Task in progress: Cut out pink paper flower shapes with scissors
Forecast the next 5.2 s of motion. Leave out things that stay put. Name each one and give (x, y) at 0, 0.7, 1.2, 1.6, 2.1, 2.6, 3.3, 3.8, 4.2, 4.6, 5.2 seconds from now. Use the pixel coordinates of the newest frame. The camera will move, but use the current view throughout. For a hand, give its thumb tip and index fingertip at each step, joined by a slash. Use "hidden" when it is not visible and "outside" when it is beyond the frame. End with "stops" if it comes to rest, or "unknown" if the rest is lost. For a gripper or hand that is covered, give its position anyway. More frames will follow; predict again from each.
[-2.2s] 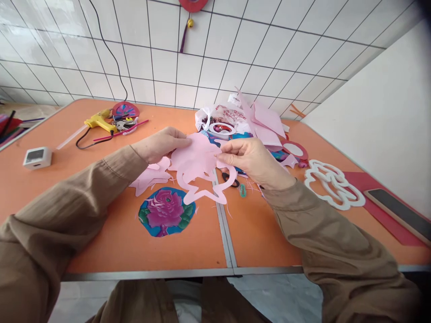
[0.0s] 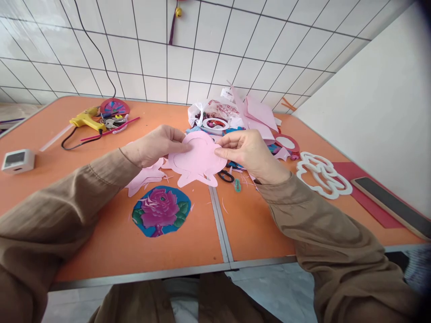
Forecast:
layered pink paper flower cutout: (198, 158) (197, 162) (197, 163) (199, 162) (204, 157) (215, 134) (219, 130) (220, 128) (214, 130) (211, 133) (208, 132)
left hand: (193, 148)/(192, 152) (195, 139)/(187, 154) (197, 140)/(184, 155) (201, 140)/(189, 158) (199, 155)/(195, 162) (175, 114)/(190, 145) (207, 143)/(200, 160) (205, 137)/(200, 158) (209, 151)/(205, 163) (211, 154)/(208, 166) (208, 153)/(205, 164)
right hand: (212, 153)/(215, 151) (210, 151)/(213, 155) (209, 150)/(214, 157) (211, 148)/(216, 156) (216, 143)/(220, 150) (236, 125)/(236, 133) (239, 123)/(239, 132) (242, 122)/(240, 129) (235, 125)/(235, 133) (231, 128)/(231, 136) (231, 125)/(230, 136)

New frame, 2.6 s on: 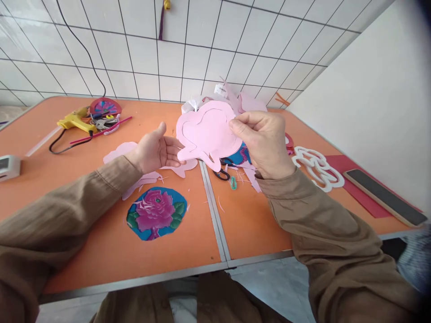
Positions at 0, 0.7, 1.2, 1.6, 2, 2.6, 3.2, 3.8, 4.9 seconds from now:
layered pink paper flower cutout: (209, 133) (212, 128) (213, 127) (207, 129) (204, 132) (202, 130) (196, 126) (193, 124) (189, 126)
left hand: (167, 114)/(184, 144) (200, 142)/(195, 159) (198, 136)/(194, 158) (203, 151)/(200, 163) (205, 153)/(202, 165) (202, 152)/(199, 163) (198, 147)/(196, 161) (202, 151)/(201, 164) (193, 152)/(187, 163)
right hand: (229, 123)/(229, 131) (233, 121)/(232, 130) (235, 120)/(233, 127) (229, 123)/(228, 131) (224, 126)/(225, 134) (224, 123)/(224, 134) (214, 130)/(221, 143) (213, 130)/(217, 142) (208, 144)/(215, 158)

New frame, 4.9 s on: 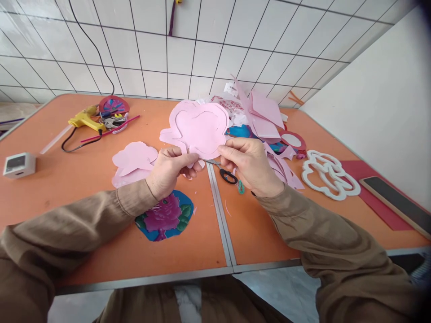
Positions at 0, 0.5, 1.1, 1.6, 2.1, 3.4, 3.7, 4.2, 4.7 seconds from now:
layered pink paper flower cutout: (199, 129) (195, 131) (193, 136) (193, 143) (193, 142) (178, 113) (174, 106) (174, 101) (173, 96)
black-handled scissors: (227, 173) (227, 173) hidden hidden hidden (232, 147) (245, 128) (229, 155) (226, 156)
left hand: (201, 156)/(195, 167) (205, 155)/(200, 162) (203, 157)/(200, 164) (206, 163)/(205, 165) (204, 160)/(202, 166) (189, 133)/(191, 145) (187, 128)/(189, 140) stops
right hand: (217, 148)/(224, 163) (210, 150)/(217, 165) (207, 152)/(213, 166) (207, 153)/(213, 166) (206, 154)/(212, 168) (236, 154)/(227, 142) (246, 156)/(234, 130) (237, 168)/(219, 151) (235, 170)/(218, 153)

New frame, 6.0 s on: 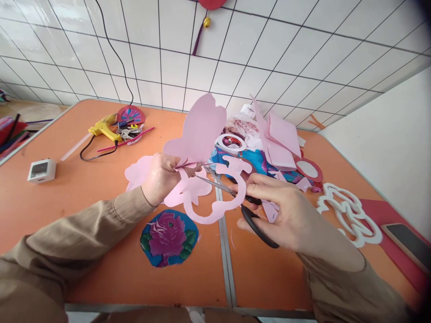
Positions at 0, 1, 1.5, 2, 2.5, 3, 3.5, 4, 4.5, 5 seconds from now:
layered pink paper flower cutout: (201, 142) (207, 181) (205, 167) (203, 155) (201, 150) (201, 148) (203, 149) (208, 154) (204, 144) (214, 155)
black-handled scissors: (240, 197) (243, 213) (248, 201) (248, 200) (248, 198) (248, 197) (256, 196) (266, 153) (249, 179) (231, 193)
left hand: (201, 167)/(198, 171) (204, 198)/(204, 201) (207, 186)/(206, 194) (208, 178)/(205, 187) (208, 177)/(205, 185) (208, 177)/(204, 183) (208, 172)/(205, 178) (216, 177)/(212, 188) (217, 178)/(214, 188) (219, 185)/(212, 193)
right hand: (238, 213)/(252, 217) (246, 228)/(253, 227) (248, 215)/(242, 212) unknown

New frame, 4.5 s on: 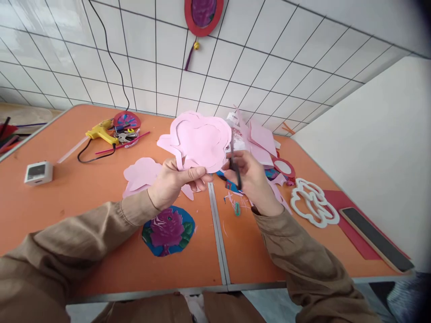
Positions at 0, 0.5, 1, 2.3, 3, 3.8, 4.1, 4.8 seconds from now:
layered pink paper flower cutout: (200, 143) (208, 152) (212, 155) (211, 155) (213, 150) (212, 147) (212, 146) (216, 149)
black-handled scissors: (235, 168) (222, 188) stops
left hand: (211, 169)/(209, 179) (213, 176)/(207, 184) (214, 181)/(207, 188) (198, 178)/(193, 183) (212, 177)/(204, 183) (213, 176)/(207, 185) (213, 173)/(209, 182) (218, 184)/(214, 183)
right hand: (222, 167)/(227, 157) (216, 188)/(224, 185) (226, 175)/(223, 176) (225, 163)/(233, 173) (224, 160)/(233, 172) (223, 159)/(228, 173) (222, 159)/(227, 174) (223, 161)/(231, 176)

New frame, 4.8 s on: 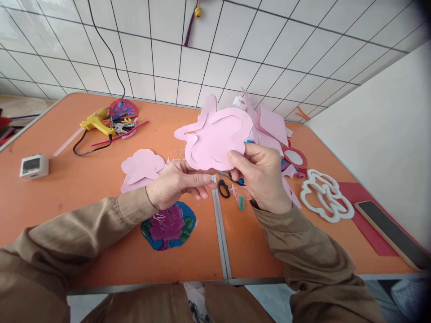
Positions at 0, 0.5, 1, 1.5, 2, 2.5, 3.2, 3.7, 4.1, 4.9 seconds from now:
layered pink paper flower cutout: (218, 138) (218, 137) (223, 134) (220, 134) (221, 146) (223, 189) (219, 194) (217, 190) (217, 185) (219, 184)
left hand: (220, 179)/(216, 177) (215, 171)/(212, 176) (206, 161)/(205, 166) (210, 163)/(208, 174) (208, 157)/(204, 179) (207, 189)/(192, 199) (209, 196)/(192, 202) (212, 194)/(196, 196) (207, 184)/(196, 191) (205, 181)/(198, 187)
right hand: (226, 152)/(235, 169) (227, 152)/(234, 168) (230, 149)/(239, 168) (228, 149)/(233, 166) (236, 144)/(234, 146) (226, 162)/(229, 166) (220, 163)/(223, 173) (215, 166)/(232, 177) (217, 163)/(232, 174) (220, 160)/(230, 170)

